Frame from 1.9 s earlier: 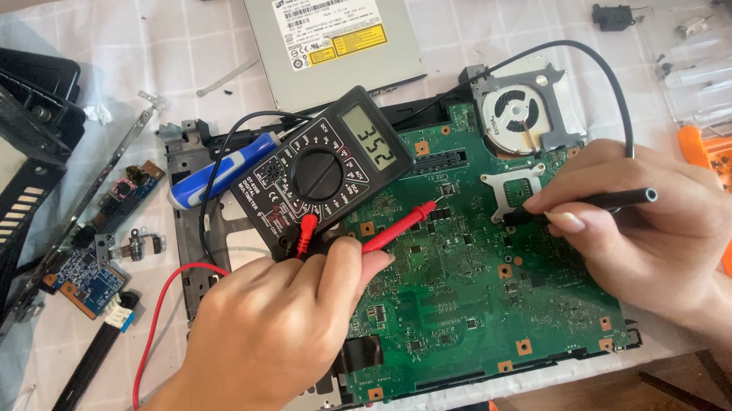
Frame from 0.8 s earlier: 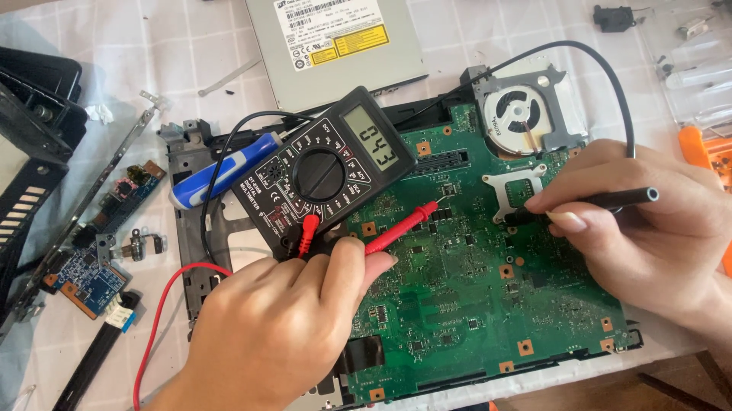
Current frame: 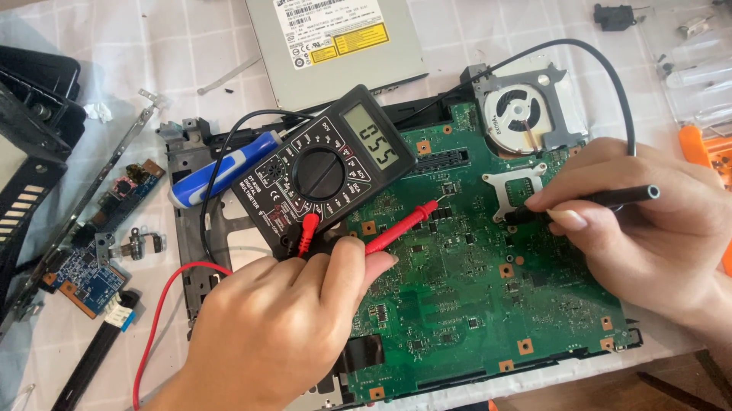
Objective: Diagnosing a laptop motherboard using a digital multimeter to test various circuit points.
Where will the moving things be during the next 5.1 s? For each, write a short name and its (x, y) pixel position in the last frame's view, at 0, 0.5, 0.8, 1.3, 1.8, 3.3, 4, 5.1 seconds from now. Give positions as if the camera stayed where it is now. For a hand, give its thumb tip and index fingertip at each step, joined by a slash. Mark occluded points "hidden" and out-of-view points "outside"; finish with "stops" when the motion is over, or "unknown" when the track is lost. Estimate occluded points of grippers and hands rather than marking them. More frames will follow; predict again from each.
red multimeter probe: (399, 229) (399, 230) (399, 229) (399, 228) (399, 228) (401, 247) stops
left hand: (393, 262)/(338, 265) (392, 261)/(339, 261) (392, 262)/(341, 258) (392, 263)/(339, 261) (392, 263)/(339, 261) (390, 278)/(319, 312) (390, 276)/(317, 313) (385, 272)/(319, 301)

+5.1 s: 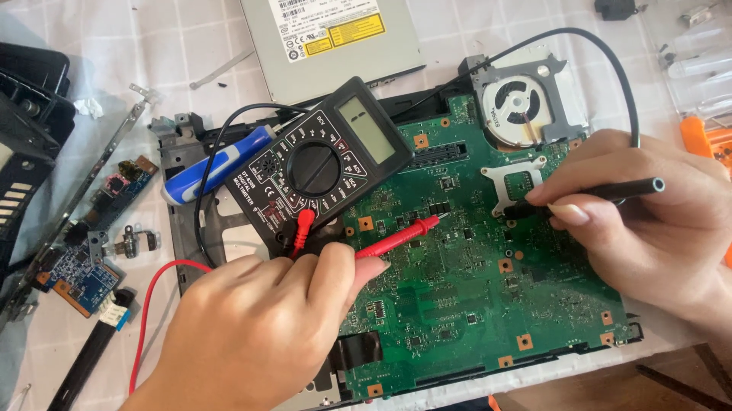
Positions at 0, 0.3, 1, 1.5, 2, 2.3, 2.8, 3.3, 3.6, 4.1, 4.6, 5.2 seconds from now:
left hand: (382, 268)/(314, 297) (383, 268)/(314, 300) (387, 269)/(317, 302) (383, 270)/(313, 303) (379, 269)/(311, 299) (380, 270)/(312, 300) (381, 269)/(310, 302) (388, 272)/(310, 305) (396, 277)/(320, 305) stops

